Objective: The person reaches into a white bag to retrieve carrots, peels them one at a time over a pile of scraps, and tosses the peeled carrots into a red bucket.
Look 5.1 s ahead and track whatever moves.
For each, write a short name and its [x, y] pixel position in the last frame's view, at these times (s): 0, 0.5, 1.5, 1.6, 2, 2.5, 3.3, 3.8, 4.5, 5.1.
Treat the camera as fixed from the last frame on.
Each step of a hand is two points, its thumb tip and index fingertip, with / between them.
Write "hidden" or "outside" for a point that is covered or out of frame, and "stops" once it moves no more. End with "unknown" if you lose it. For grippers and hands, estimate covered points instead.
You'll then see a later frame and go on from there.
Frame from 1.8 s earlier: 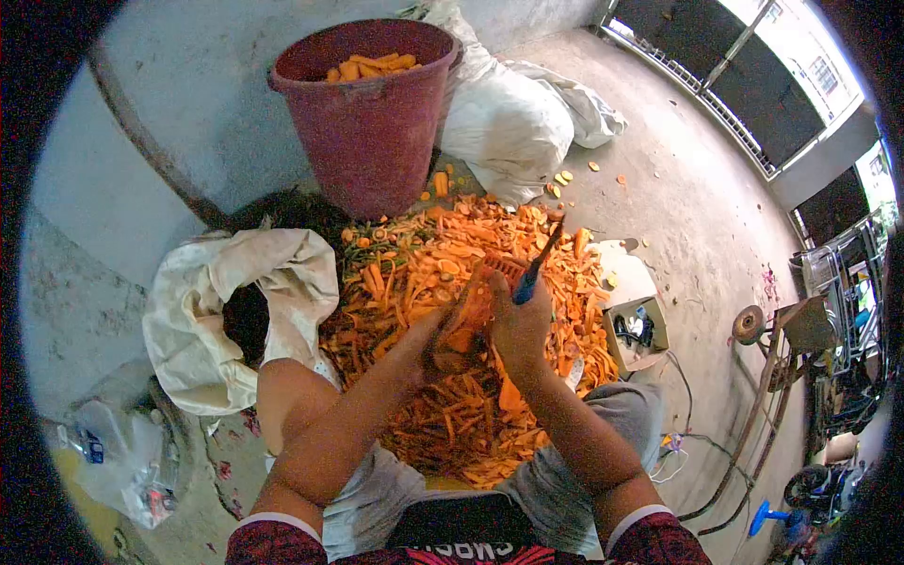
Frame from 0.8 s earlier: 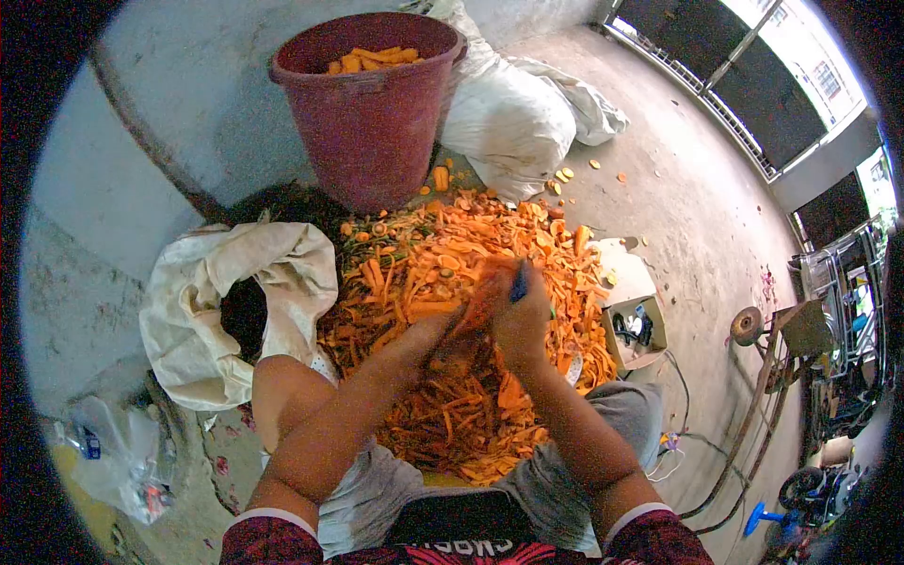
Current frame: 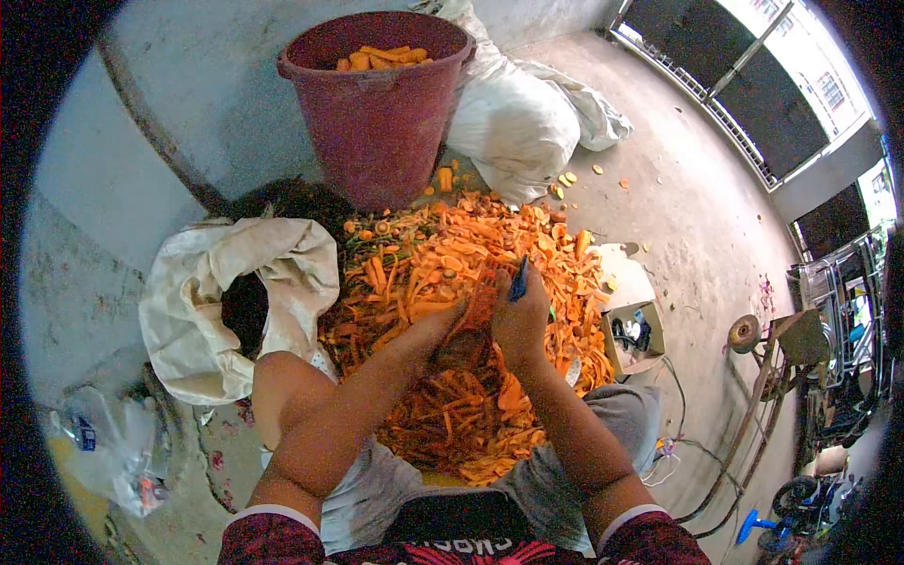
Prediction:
large carrot: [465, 333] [465, 323] [466, 324] [471, 324] [479, 346] [461, 337] [467, 334] [479, 353] [458, 343] [462, 338]
blue-handled knife: [523, 271] [540, 265] [598, 249] [570, 253] [576, 264] [536, 273] [601, 255] [575, 263] [516, 292] [548, 279]
red-orange grater peeler: [484, 297] [486, 302] [553, 266] [524, 277] [547, 268] [487, 294] [557, 264] [542, 277] [478, 307] [493, 296]
left hand: [472, 298]/[486, 318] [466, 299]/[483, 309] [459, 303]/[480, 319] [463, 303]/[484, 319] [481, 321]/[490, 338] [465, 303]/[485, 324] [464, 311]/[483, 329] [474, 331]/[482, 353] [463, 309]/[480, 326] [471, 312]/[485, 329]
right hand: [502, 274]/[510, 276] [506, 274]/[509, 271] [555, 252]/[554, 247] [522, 263]/[522, 259] [560, 253]/[561, 260] [502, 279]/[506, 279] [568, 256]/[568, 254] [563, 265]/[569, 259] [494, 287]/[503, 284] [510, 280]/[508, 277]

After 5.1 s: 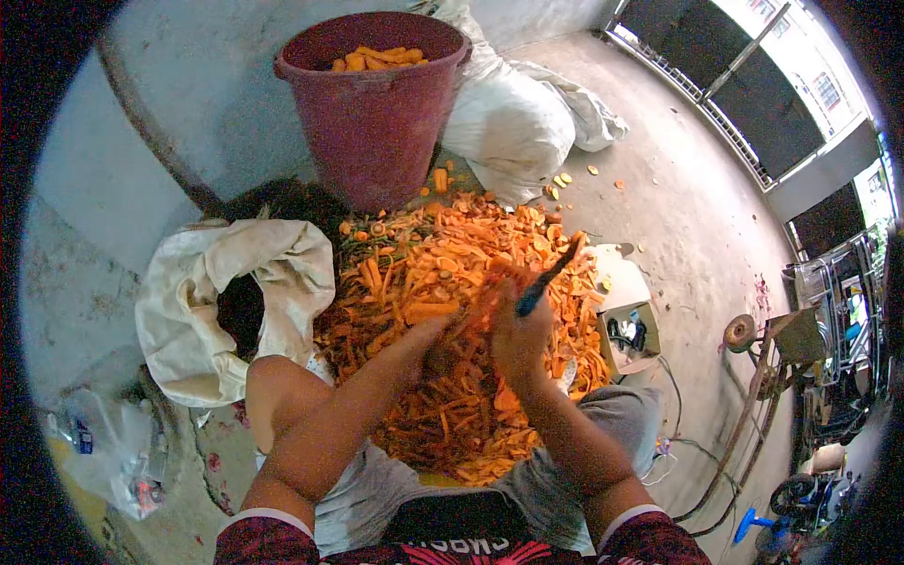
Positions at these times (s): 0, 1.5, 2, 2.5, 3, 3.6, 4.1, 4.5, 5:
large carrot: [458, 339] [482, 362] [451, 348] [463, 346] [464, 358] [453, 348] [460, 340] [477, 363] [469, 321]
blue-handled knife: [544, 280] [598, 254] [502, 299] [607, 251] [548, 271] [509, 298] [582, 266] [613, 263] [519, 328]
red-orange grater peeler: [489, 297] [566, 271] [468, 311] [557, 265] [515, 286] [472, 310] [525, 285] [580, 267] [520, 368]
left hand: [467, 313]/[481, 330] [469, 345]/[474, 362] [467, 312]/[478, 333] [463, 319]/[470, 343] [476, 325]/[488, 343] [464, 314]/[481, 334] [456, 319]/[475, 335] [481, 342]/[493, 348] [475, 348]/[465, 326]
right hand: [506, 281]/[504, 278] [583, 260]/[587, 261] [482, 292]/[486, 280] [573, 252]/[573, 252] [536, 269]/[536, 269] [495, 286]/[498, 286] [541, 268]/[537, 265] [598, 258]/[596, 253] [518, 345]/[525, 339]

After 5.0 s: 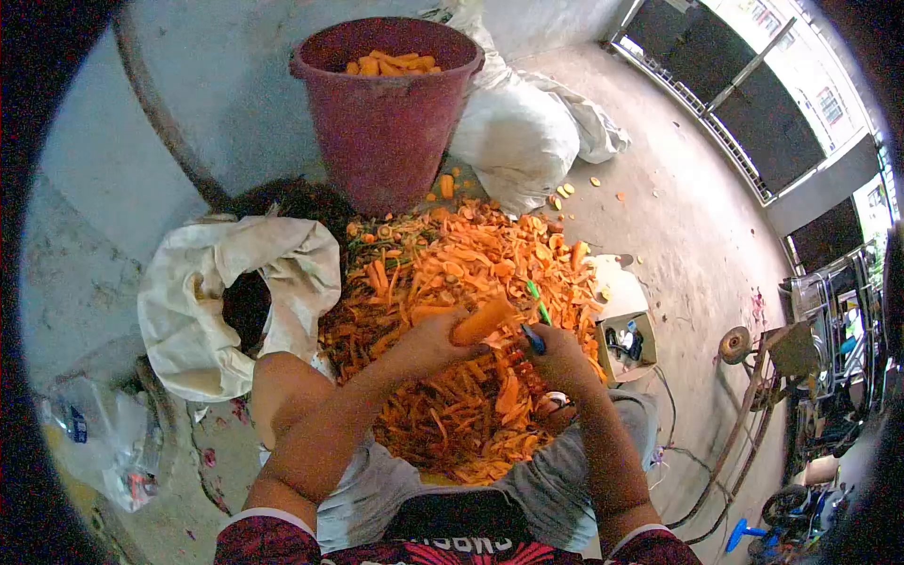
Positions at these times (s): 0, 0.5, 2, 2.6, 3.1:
large carrot: [479, 323] [486, 368] [465, 318] [498, 384] [415, 394]
blue-handled knife: [525, 332] [525, 341] [497, 335] [473, 350] [459, 374]
left hand: [484, 349]/[474, 329] [482, 388]/[489, 355] [468, 342]/[469, 314] [491, 419]/[503, 388] [403, 394]/[400, 382]
right hand: [525, 348]/[531, 343] [514, 352]/[520, 344] [496, 350]/[495, 339] [471, 365]/[474, 358] [471, 388]/[472, 381]

